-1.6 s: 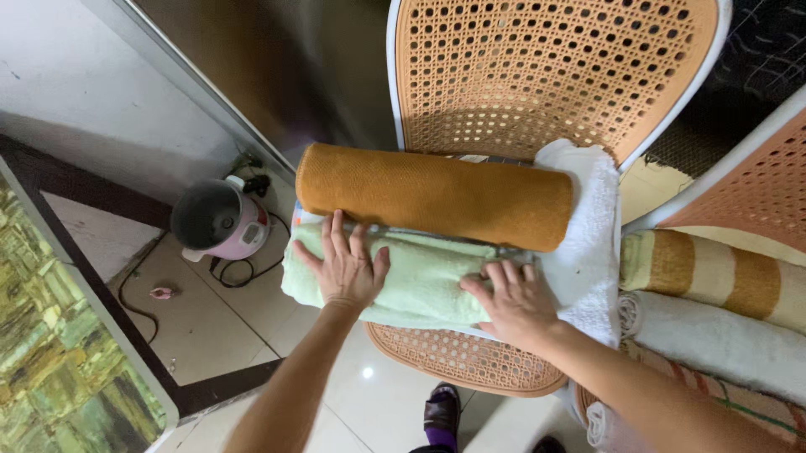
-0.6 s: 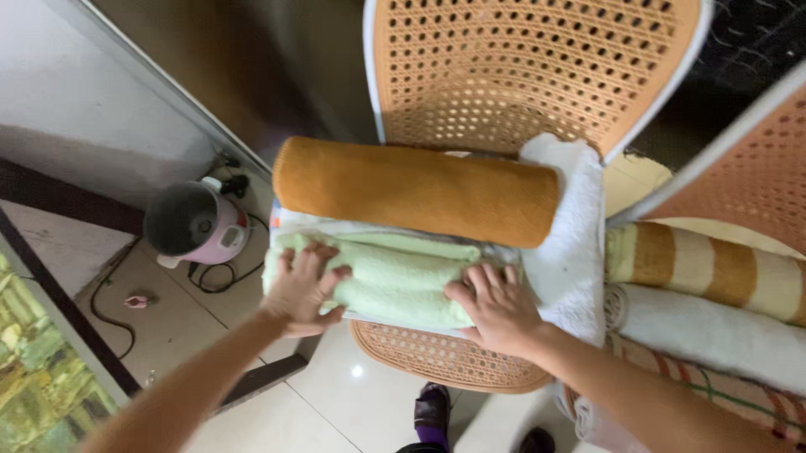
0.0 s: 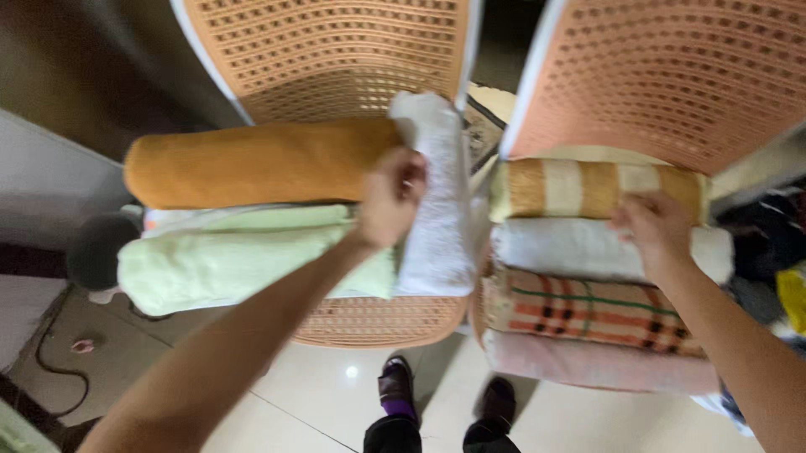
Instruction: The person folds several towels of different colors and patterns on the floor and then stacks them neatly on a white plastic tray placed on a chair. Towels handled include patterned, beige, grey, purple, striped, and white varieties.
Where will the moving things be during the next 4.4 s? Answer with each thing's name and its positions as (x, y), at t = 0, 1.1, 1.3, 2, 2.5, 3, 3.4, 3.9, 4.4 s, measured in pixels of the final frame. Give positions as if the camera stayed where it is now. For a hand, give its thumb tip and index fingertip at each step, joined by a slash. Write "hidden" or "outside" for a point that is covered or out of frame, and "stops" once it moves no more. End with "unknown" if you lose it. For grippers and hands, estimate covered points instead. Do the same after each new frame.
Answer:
pink rolled towel: (598, 365) (608, 363) (603, 313) (635, 305) (472, 155) (286, 241) (265, 248) (245, 171) (290, 176)
orange plaid rolled towel: (592, 311) (592, 311) (592, 311) (637, 351) (439, 221) (274, 190) (265, 201) (261, 234) (261, 234)
left hand: (418, 178)/(424, 173) (516, 351)/(510, 349) (523, 279)/(499, 268) (555, 278)/(520, 270) (262, 110)/(307, 109) (156, 216)/(151, 225) (141, 206)/(150, 220) (113, 134)/(107, 128) (184, 161)/(166, 139)
right hand: (625, 201)/(624, 203) (731, 364)/(723, 366) (704, 356)/(697, 328) (734, 296)/(720, 297) (611, 148)/(616, 149) (369, 243)/(428, 185) (382, 290)/(349, 219) (395, 178)/(349, 135) (382, 193)/(364, 152)

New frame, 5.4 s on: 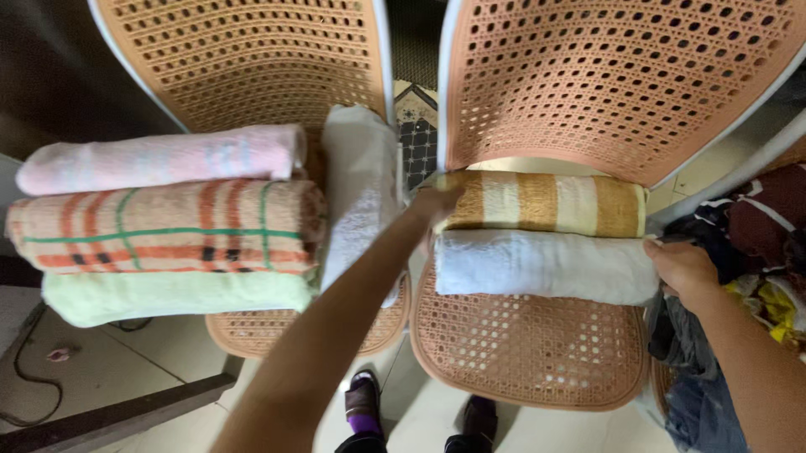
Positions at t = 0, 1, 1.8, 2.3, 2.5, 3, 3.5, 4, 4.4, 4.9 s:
yellow striped rolled towel: (542, 204) (550, 214) (567, 202) (529, 126) (454, 39) (52, 32) (127, 171) (147, 160) (125, 160) (42, 166)
pale blue rolled towel: (545, 266) (559, 288) (576, 278) (554, 231) (531, 186) (250, 186) (255, 253) (264, 242) (253, 248) (249, 255)
left hand: (464, 184)/(445, 200) (452, 213)/(431, 233) (466, 191)/(447, 206) (385, 103)/(367, 132) (287, 59)/(295, 98) outside/(0, 90) (34, 189)/(75, 210) (53, 179)/(78, 203) (48, 188)/(82, 206) (59, 219)/(14, 202)
right hand: (648, 245)/(656, 253) (649, 217)/(651, 245) (680, 220)/(657, 228) (704, 141)/(676, 159) (674, 79)/(651, 107) outside/(379, 35) (311, 130)/(371, 130) (327, 128)/(373, 123) (317, 136)/(319, 70) (196, 247)/(186, 150)

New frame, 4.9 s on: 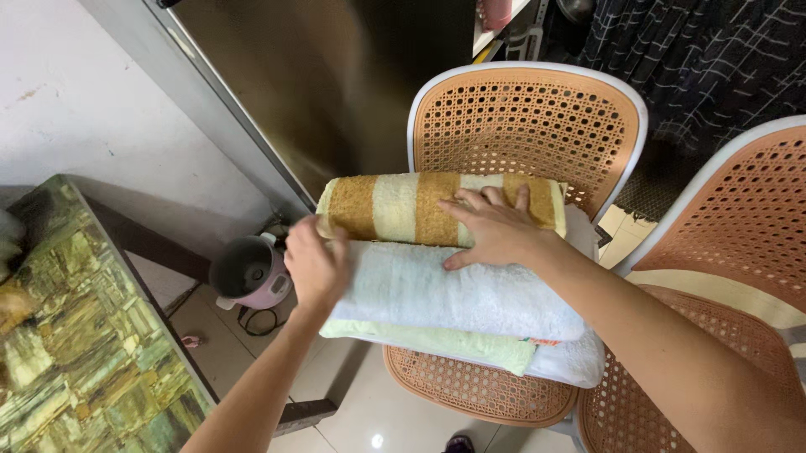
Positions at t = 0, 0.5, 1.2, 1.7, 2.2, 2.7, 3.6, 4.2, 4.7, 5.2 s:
yellow striped rolled towel: (438, 208) (443, 215) (444, 208) (568, 251) (458, 225) (566, 265) (450, 212) (455, 221) (461, 227) (461, 224)
pale blue rolled towel: (451, 289) (451, 298) (431, 280) (412, 228) (412, 43) (438, 234) (453, 279) (455, 287) (454, 302) (457, 308)
left hand: (341, 232)/(315, 214) (424, 326)/(444, 255) (397, 302)/(410, 241) (380, 248)/(387, 184) (395, 95)/(395, 36) (406, 273)/(419, 239) (426, 300)/(448, 257) (439, 320)/(456, 268) (438, 320)/(458, 263) (441, 323)/(454, 269)
right hand: (443, 275)/(441, 200) (455, 285)/(461, 196) (476, 236)/(451, 197) (490, 245)/(473, 193) (486, 272)/(471, 202) (515, 250)/(494, 197) (499, 232)/(460, 196) (495, 246)/(471, 203) (544, 167)/(535, 164) (532, 212)/(525, 220)

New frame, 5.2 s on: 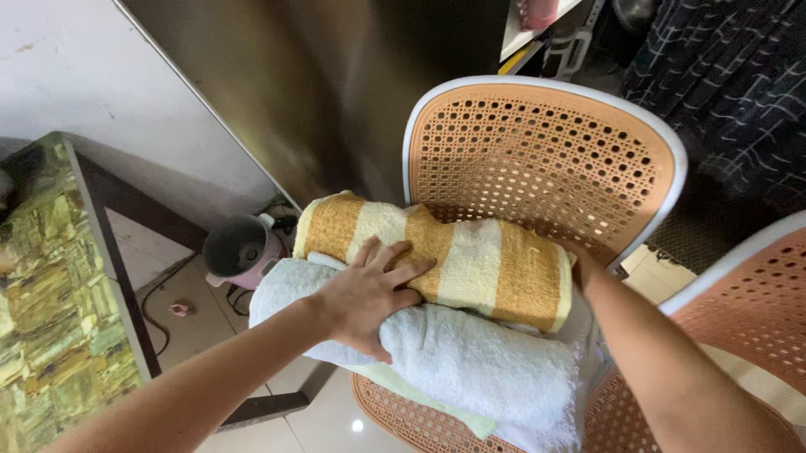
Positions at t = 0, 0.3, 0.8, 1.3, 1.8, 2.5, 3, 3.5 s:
yellow striped rolled towel: (431, 255) (437, 259) (449, 249) (442, 244) (446, 233) (433, 233) stops
pale blue rolled towel: (416, 345) (419, 344) (429, 338) (428, 326) (420, 309) (402, 296) (405, 288) (400, 297)
left hand: (389, 365)/(417, 303) (391, 365)/(425, 309) (398, 350)/(431, 293) (392, 346)/(424, 294) (386, 327)/(410, 284) (384, 308)/(335, 229) (338, 274)/(301, 232) (323, 319)/(347, 255)
right hand: (531, 236)/(522, 241) (518, 238)/(514, 241) (519, 250)/(523, 239) (466, 276)/(453, 210) (493, 274)/(468, 211) (464, 322)/(473, 243) (462, 308)/(473, 244) (499, 283)/(553, 246)

